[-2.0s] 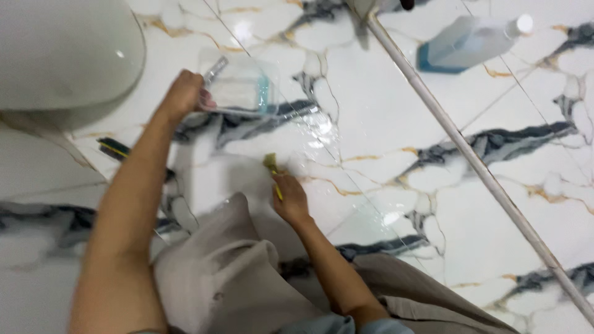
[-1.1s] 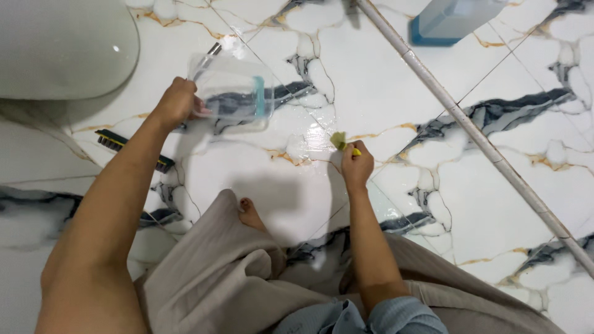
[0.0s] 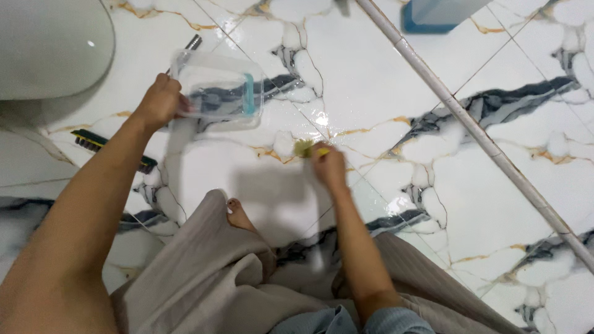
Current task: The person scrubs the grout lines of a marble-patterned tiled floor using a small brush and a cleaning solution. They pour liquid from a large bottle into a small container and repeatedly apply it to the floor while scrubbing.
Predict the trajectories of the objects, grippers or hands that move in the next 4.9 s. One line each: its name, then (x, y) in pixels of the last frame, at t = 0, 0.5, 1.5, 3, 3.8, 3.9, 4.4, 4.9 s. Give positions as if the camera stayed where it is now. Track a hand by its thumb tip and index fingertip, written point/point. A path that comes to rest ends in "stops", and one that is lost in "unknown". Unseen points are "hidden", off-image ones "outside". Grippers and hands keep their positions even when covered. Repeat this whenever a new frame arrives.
clear plastic container: (218, 91) (227, 94) (206, 62) (206, 57) (211, 61) (217, 61) (241, 90) (188, 48)
small yellow-handled brush: (312, 150) (342, 143) (290, 131) (296, 133) (301, 139) (269, 163) (281, 116) (256, 138)
left hand: (174, 83)/(178, 87) (184, 88)/(188, 92) (178, 66)/(165, 68) (171, 57)/(165, 63) (181, 62)/(175, 66) (186, 63)/(180, 67) (221, 90)/(209, 87) (165, 53)/(153, 54)
right hand: (315, 148)/(314, 147) (347, 138)/(345, 142) (291, 137)/(292, 134) (294, 133)/(294, 132) (300, 146)/(299, 144) (275, 175)/(275, 172) (284, 120)/(283, 119) (264, 137)/(263, 135)

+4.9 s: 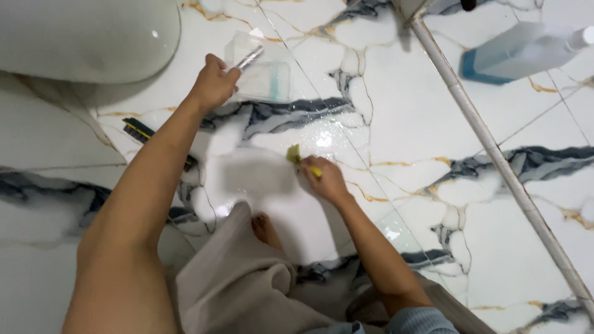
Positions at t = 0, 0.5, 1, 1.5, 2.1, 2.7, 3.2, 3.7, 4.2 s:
clear plastic container: (258, 69) (242, 62) (218, 54) (251, 81) (210, 57) (200, 70) (202, 81) (238, 100) (240, 98)
small yellow-handled brush: (303, 162) (317, 135) (282, 153) (295, 105) (298, 93) (284, 101) (304, 97) (291, 115) (311, 108)
left hand: (237, 70)/(224, 68) (219, 68)/(207, 68) (196, 54)/(181, 55) (230, 78)/(218, 72) (192, 58)/(170, 54) (188, 73)/(169, 72) (184, 75)/(166, 74) (218, 92)/(202, 82) (227, 92)/(211, 81)
right hand: (312, 163)/(311, 161) (308, 144)/(308, 141) (290, 157)/(285, 151) (297, 107)/(295, 107) (304, 91)/(300, 88) (290, 103)/(287, 97) (303, 103)/(299, 100) (293, 120)/(289, 116) (310, 114)/(303, 110)

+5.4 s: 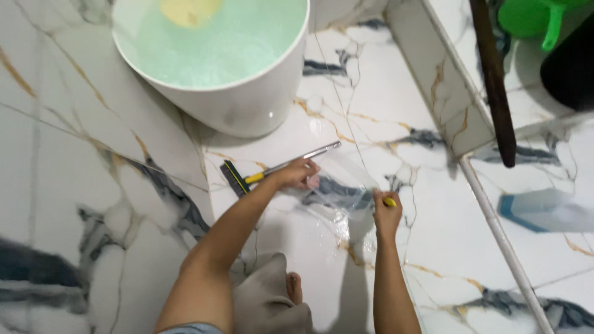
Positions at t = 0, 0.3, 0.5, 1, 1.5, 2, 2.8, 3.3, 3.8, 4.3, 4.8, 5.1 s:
clear plastic container: (340, 189) (343, 192) (349, 205) (352, 212) (349, 183) (345, 185) (316, 132) (309, 142) (308, 135) (304, 137) (302, 141) (303, 144)
small yellow-handled brush: (383, 199) (383, 205) (389, 217) (390, 223) (391, 195) (391, 218) (333, 230) (349, 203) (338, 226) (359, 190) (369, 179) (360, 175)
left hand: (317, 168)/(316, 169) (319, 158)/(310, 142) (291, 55)/(273, 31) outside (326, 166)/(319, 142) (315, 184)/(327, 171) (290, 132)/(292, 118) (283, 142)/(284, 129) (282, 138)/(283, 125) (280, 139)/(281, 128) stops
right hand: (376, 191)/(379, 200) (377, 197)/(376, 206) (382, 210)/(380, 217) (384, 216)/(381, 223) (387, 189)/(384, 196) (392, 218)/(393, 219) (342, 232)/(342, 226) (349, 209)/(350, 209) (342, 229)/(342, 226) (360, 194)/(361, 196) (364, 186)/(363, 184) (357, 178)/(357, 178)

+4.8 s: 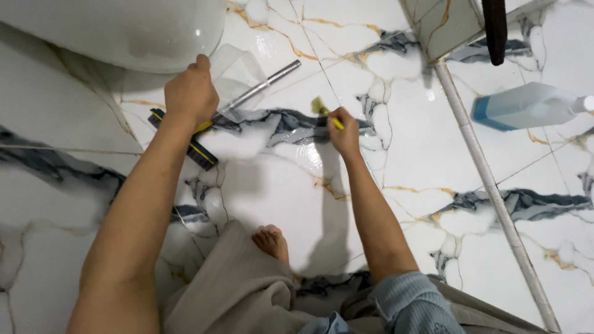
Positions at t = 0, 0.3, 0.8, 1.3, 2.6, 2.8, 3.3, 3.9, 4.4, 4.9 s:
clear plastic container: (237, 81) (238, 85) (241, 85) (233, 84) (259, 99) (260, 96) (261, 101) (263, 105) (278, 88) (302, 90)
small yellow-handled brush: (328, 114) (317, 111) (301, 116) (338, 117) (315, 175) (278, 195) (304, 171) (333, 151) (315, 192) (348, 202)
left hand: (203, 86)/(202, 70) (205, 90)/(203, 73) (206, 90)/(206, 73) (202, 93)/(200, 76) (227, 101)/(229, 84) (229, 99)/(230, 81) (229, 104)/(231, 87) (232, 104)/(235, 87) (242, 92)/(245, 77) (270, 87)/(274, 71)
right hand: (323, 124)/(322, 121) (314, 116)/(314, 115) (305, 117)/(308, 118) (342, 119)/(340, 120) (315, 181)/(314, 181) (283, 194)/(284, 192) (304, 174)/(304, 173) (332, 158)/(330, 154) (320, 205)/(319, 195) (344, 208)/(347, 204)

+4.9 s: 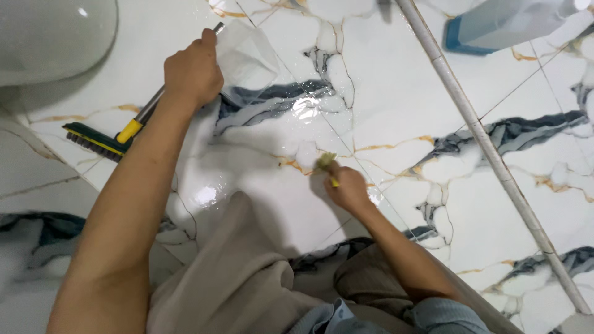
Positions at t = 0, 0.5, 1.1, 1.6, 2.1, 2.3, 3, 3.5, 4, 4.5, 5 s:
clear plastic container: (247, 59) (240, 72) (244, 73) (242, 71) (192, 54) (182, 51) (185, 46) (188, 51) (195, 47) (195, 50) (228, 61)
small yellow-handled brush: (329, 170) (305, 153) (334, 182) (364, 185) (294, 166) (288, 133) (250, 139) (317, 92) (320, 33) (301, 65) (356, 93)
left hand: (209, 66)/(208, 45) (204, 74)/(204, 50) (204, 72)/(209, 53) (201, 66)/(202, 44) (152, 54)/(150, 31) (142, 54)/(139, 32) (148, 48)/(144, 27) (152, 52)/(145, 29) (161, 49)/(153, 29) (158, 52)/(152, 34) (195, 45)/(187, 45)
right hand: (326, 178)/(329, 172) (308, 164)/(309, 157) (342, 189)/(337, 176) (352, 201)/(354, 185) (299, 175)/(297, 164) (285, 152)/(286, 142) (260, 151)/(255, 141) (310, 106)/(308, 100) (313, 44)/(313, 47) (311, 69)/(308, 67) (349, 106)/(347, 101)

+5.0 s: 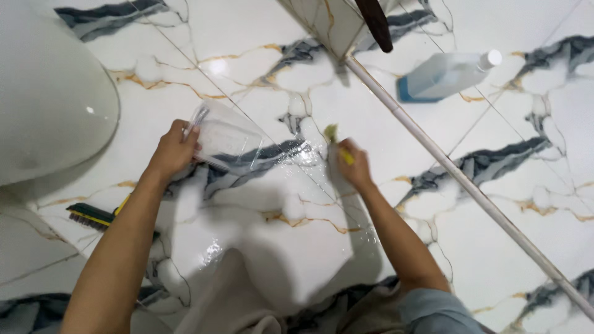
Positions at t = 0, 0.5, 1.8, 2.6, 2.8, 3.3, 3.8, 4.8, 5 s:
clear plastic container: (226, 137) (260, 159) (310, 161) stops
small yellow-handled brush: (339, 145) (329, 189) (401, 202) stops
plastic jug of blue cleaner: (445, 77) (445, 77) (466, 94) (361, 130) (324, 133) (291, 141) (282, 147) (251, 144) (245, 140)
white screw cap: (494, 58) (494, 58) hidden (403, 117) (374, 126) (333, 137) (331, 148) (354, 149) (357, 148)
left hand: (197, 131)/(191, 130) (236, 139)/(228, 140) (367, 119)/(356, 99) (349, 98)/(345, 83) (332, 107)/(329, 88) (303, 116)/(299, 100) (296, 122)/(293, 105) (277, 126)/(275, 106) (275, 128)/(279, 109)
right hand: (336, 154)/(334, 149) (336, 198)/(332, 183) (478, 78)/(493, 74) (391, 128)/(398, 109) (376, 135)/(379, 111) (330, 143)/(331, 127) (330, 158)/(327, 134) (363, 150)/(344, 141) (365, 150)/(347, 142)

